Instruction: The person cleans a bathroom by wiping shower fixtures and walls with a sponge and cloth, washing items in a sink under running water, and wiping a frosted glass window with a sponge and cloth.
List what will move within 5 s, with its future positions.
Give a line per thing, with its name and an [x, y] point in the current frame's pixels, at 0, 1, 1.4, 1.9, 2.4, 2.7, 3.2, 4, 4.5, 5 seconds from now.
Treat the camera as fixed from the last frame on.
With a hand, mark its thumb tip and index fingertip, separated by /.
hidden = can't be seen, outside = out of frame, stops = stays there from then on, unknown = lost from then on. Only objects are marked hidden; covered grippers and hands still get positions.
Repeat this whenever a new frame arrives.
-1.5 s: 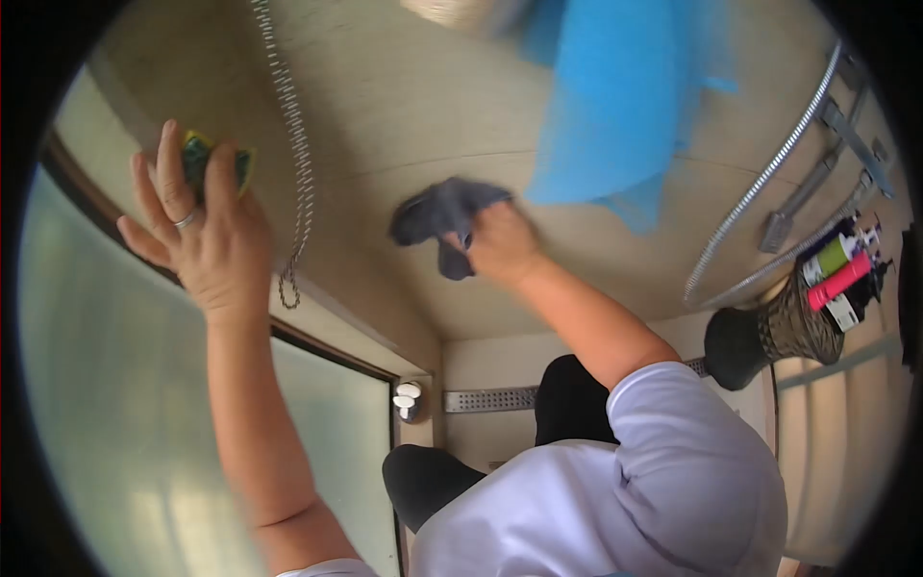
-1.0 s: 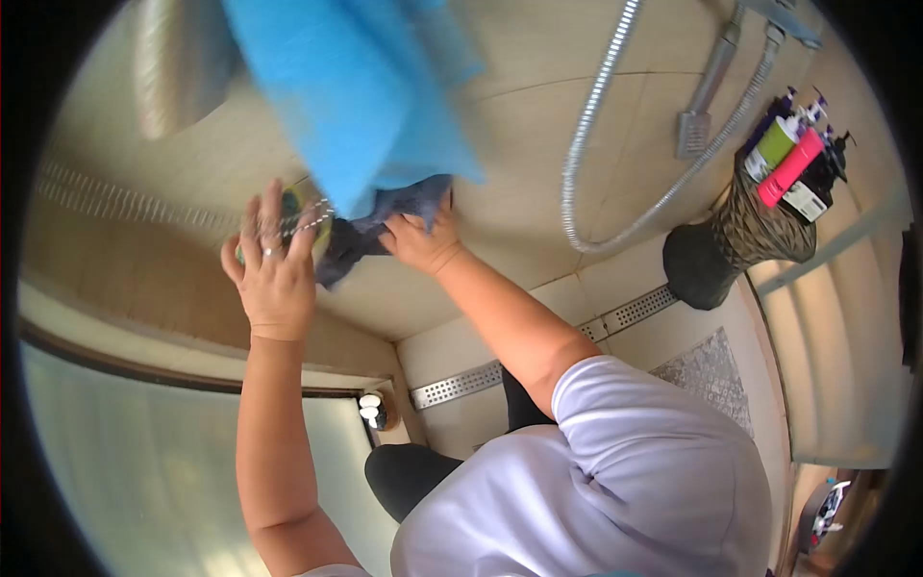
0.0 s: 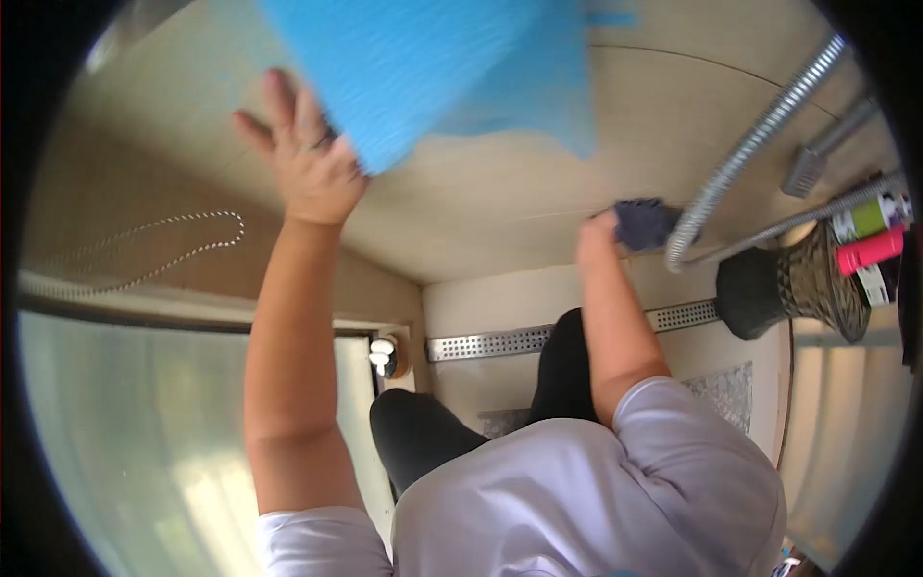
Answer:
dark gray cloth: [646, 224] [371, 191] [371, 270] [412, 263] [467, 285] [510, 284] [531, 276] [648, 245] [514, 248] [662, 214]
yellow and green sponge: hidden [228, 290] [273, 308] [312, 269] [331, 262] [331, 256] [331, 248] [490, 183] [493, 177] [513, 181]
left hand: [359, 129]/[352, 117] [245, 305]/[215, 276] [291, 333]/[263, 302] [316, 286]/[313, 260] [326, 269]/[322, 251] [325, 272]/[322, 259] [338, 262]/[332, 239] [489, 198]/[524, 183] [488, 185]/[530, 174] [498, 183]/[536, 171]
right hand: [608, 163]/[615, 162] [338, 230]/[321, 222] [375, 255]/[358, 246] [424, 275]/[406, 270] [461, 283]/[452, 279] [520, 278]/[513, 274] [569, 277]/[560, 272] [634, 223]/[629, 226] [539, 226]/[532, 226] [681, 207]/[689, 215]

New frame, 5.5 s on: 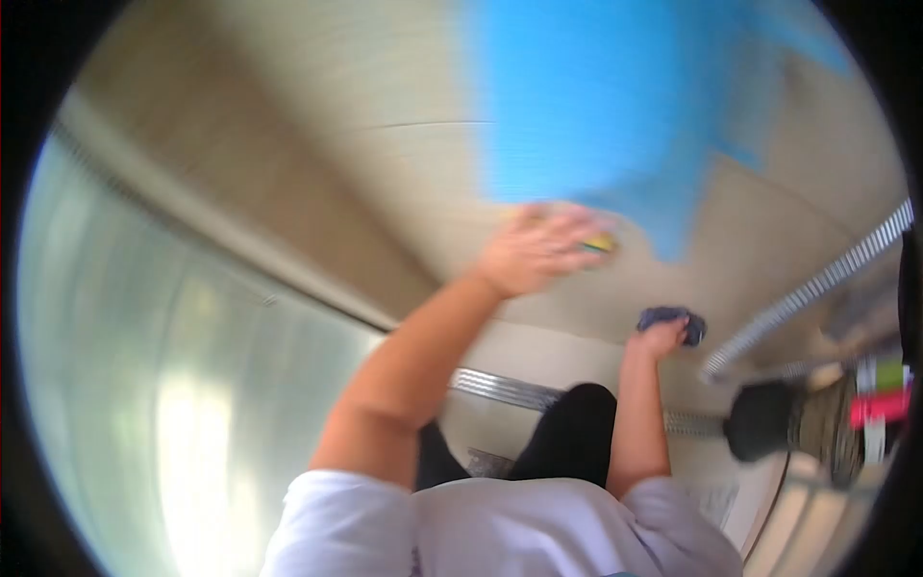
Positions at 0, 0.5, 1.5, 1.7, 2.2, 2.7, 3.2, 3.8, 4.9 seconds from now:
dark gray cloth: [674, 322] [404, 418] hidden hidden hidden hidden hidden hidden hidden
yellow and green sponge: [594, 244] [413, 437] hidden hidden hidden hidden hidden hidden hidden
left hand: [557, 265]/[594, 259] [421, 442]/[440, 426] unknown
right hand: [688, 318]/[683, 314] [438, 447]/[419, 396] unknown

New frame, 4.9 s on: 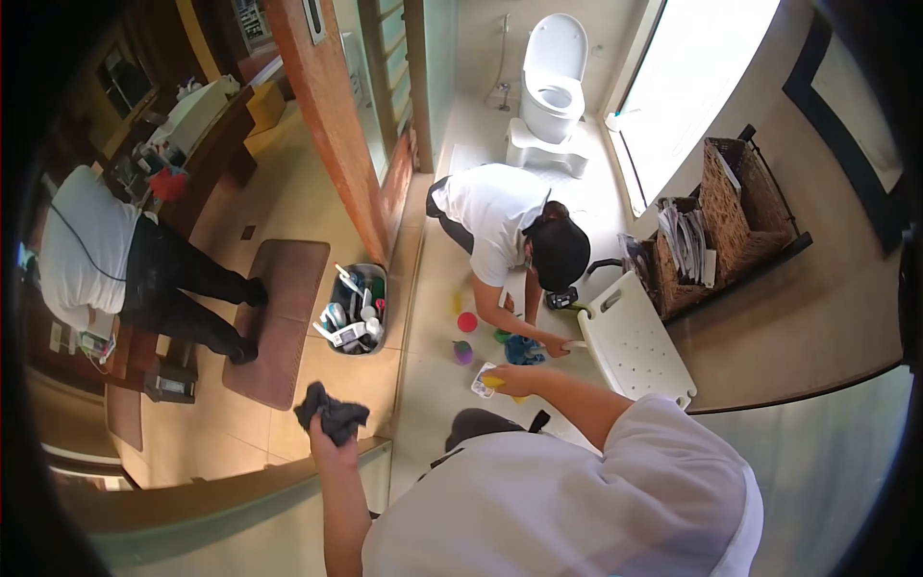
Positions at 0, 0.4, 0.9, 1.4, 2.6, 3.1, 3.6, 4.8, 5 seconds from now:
dark gray cloth: [333, 414] [273, 303] [223, 345] [189, 348] hidden hidden hidden [166, 146] [173, 144]
yellow and green sponge: [499, 382] [483, 334] [421, 241] [347, 252] [303, 136] [240, 116] [209, 81] [170, 105] [174, 95]
left hand: [315, 411]/[323, 401] [257, 305]/[261, 293] [214, 346]/[211, 347] [182, 349]/[182, 344] [206, 324]/[212, 322] [202, 254]/[204, 255] [207, 224]/[207, 230] [169, 145]/[160, 150] [176, 142]/[169, 147]
right hand: [496, 390]/[481, 376] [478, 340]/[465, 329] [413, 241]/[405, 238] [345, 255]/[340, 251] [300, 133]/[299, 130] [239, 114]/[235, 114] [206, 82]/[207, 80] [170, 106]/[166, 111] [173, 96]/[171, 104]

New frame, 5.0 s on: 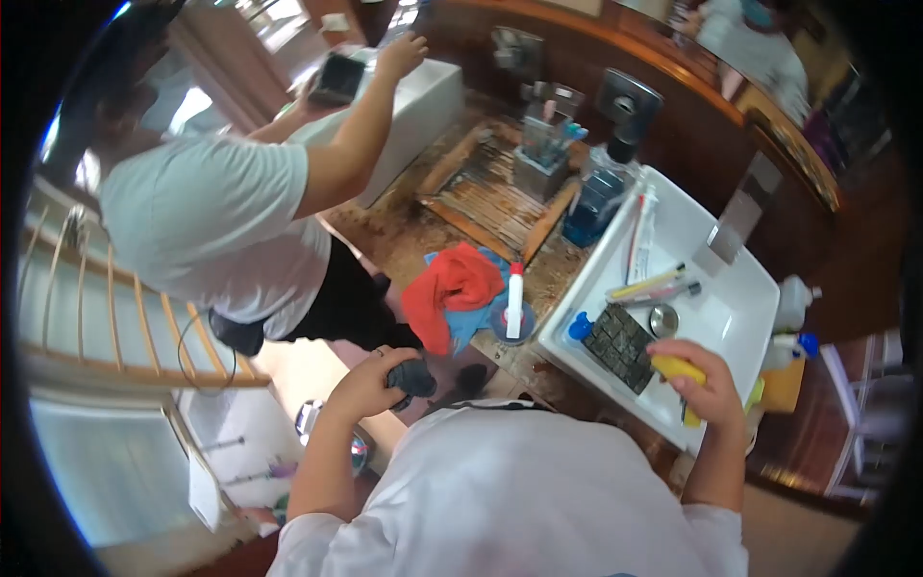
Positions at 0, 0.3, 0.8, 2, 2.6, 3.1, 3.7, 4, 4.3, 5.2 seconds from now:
dark gray cloth: [411, 379] [359, 423] [268, 451] [176, 294] [170, 249] [199, 208] [245, 141] [257, 130] [256, 125] [249, 85]
yellow and green sponge: [681, 378] [635, 407] [374, 386] hidden hidden hidden hidden hidden hidden [346, 116]
left hand: [399, 394]/[415, 361] [355, 433]/[361, 408] [266, 461]/[265, 442] [169, 288]/[174, 285] [165, 243]/[172, 241] [195, 203]/[202, 200] [244, 135]/[250, 136] [257, 124]/[263, 126] [257, 118]/[263, 121] [248, 75]/[260, 79]
right hand: [672, 380]/[661, 352] [631, 410]/[615, 380] [369, 399]/[374, 382] [337, 343]/[346, 349] [273, 356]/[284, 363] [289, 330]/[298, 337] [269, 337]/[274, 343] [243, 285]/[248, 293] [248, 292]/[255, 298] [352, 100]/[357, 104]

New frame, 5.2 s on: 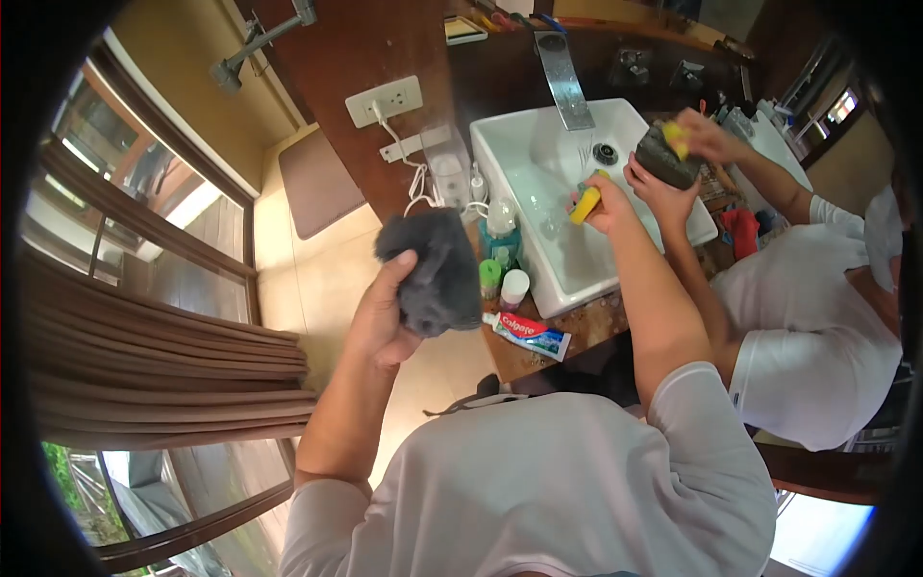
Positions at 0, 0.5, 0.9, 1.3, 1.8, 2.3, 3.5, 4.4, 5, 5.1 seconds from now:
dark gray cloth: [433, 271] [571, 174] [588, 173] [585, 171] [583, 160] [585, 170] [578, 163] [578, 164] [589, 164] [589, 162]
yellow and green sponge: [586, 202] [588, 174] [600, 192] [605, 156] [605, 152] [595, 179] [590, 184] [591, 197] [596, 188] [596, 182]
left hand: [406, 249]/[439, 240] [563, 152]/[552, 144] [581, 143]/[570, 141] [582, 142]/[580, 146] [572, 141]/[568, 146] [593, 142]/[586, 140] [579, 140]/[568, 141] [557, 140]/[551, 146] [587, 141]/[579, 141] [589, 142]/[577, 137]
right hand: [587, 177]/[587, 178] [587, 142]/[583, 144] [595, 154]/[588, 159] [593, 145]/[592, 152] [593, 139]/[589, 146] [570, 166]/[567, 158] [591, 140]/[581, 149] [573, 175]/[580, 154] [606, 144]/[584, 157] [604, 140]/[578, 154]

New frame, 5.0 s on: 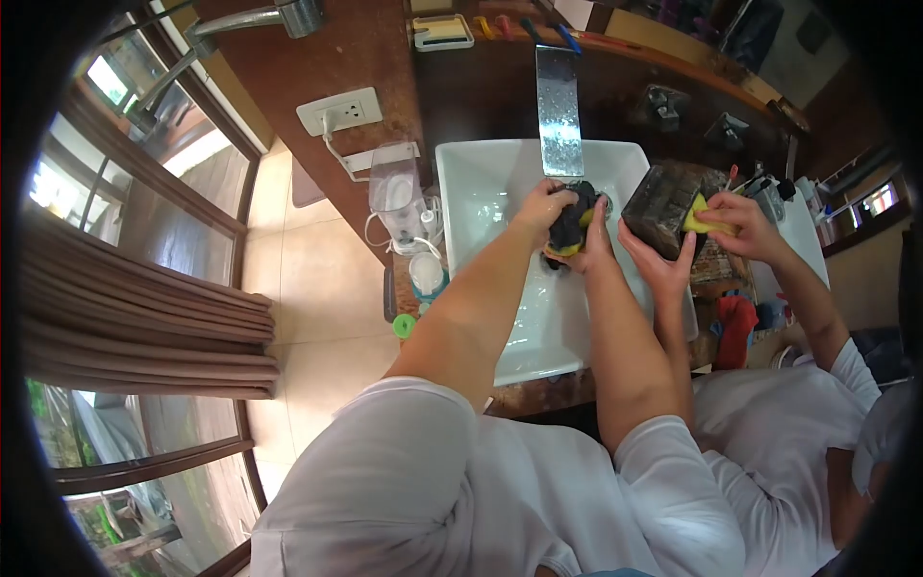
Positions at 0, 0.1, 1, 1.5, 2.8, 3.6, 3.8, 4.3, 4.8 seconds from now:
dark gray cloth: [571, 216] [570, 215] [568, 223] [559, 236] [561, 225] [554, 217] [574, 209] [564, 223] [568, 221]
yellow and green sponge: [573, 245] [574, 240] hidden hidden [580, 244] [574, 246] [572, 247] [568, 248] [553, 254]
left hand: [572, 191]/[566, 186] [573, 193]/[565, 181] [562, 189]/[550, 182] [574, 199]/[578, 196] [572, 194]/[573, 199] [558, 189]/[553, 189] [589, 208]/[575, 192] [592, 203]/[580, 200] [590, 216]/[588, 204]
right hand: [597, 197]/[571, 205] [596, 193]/[563, 201] [546, 239]/[582, 213] [555, 217]/[576, 202] [592, 186]/[575, 192] [527, 235]/[541, 233] [546, 223]/[562, 224] [556, 214]/[550, 217] [539, 220]/[536, 225]

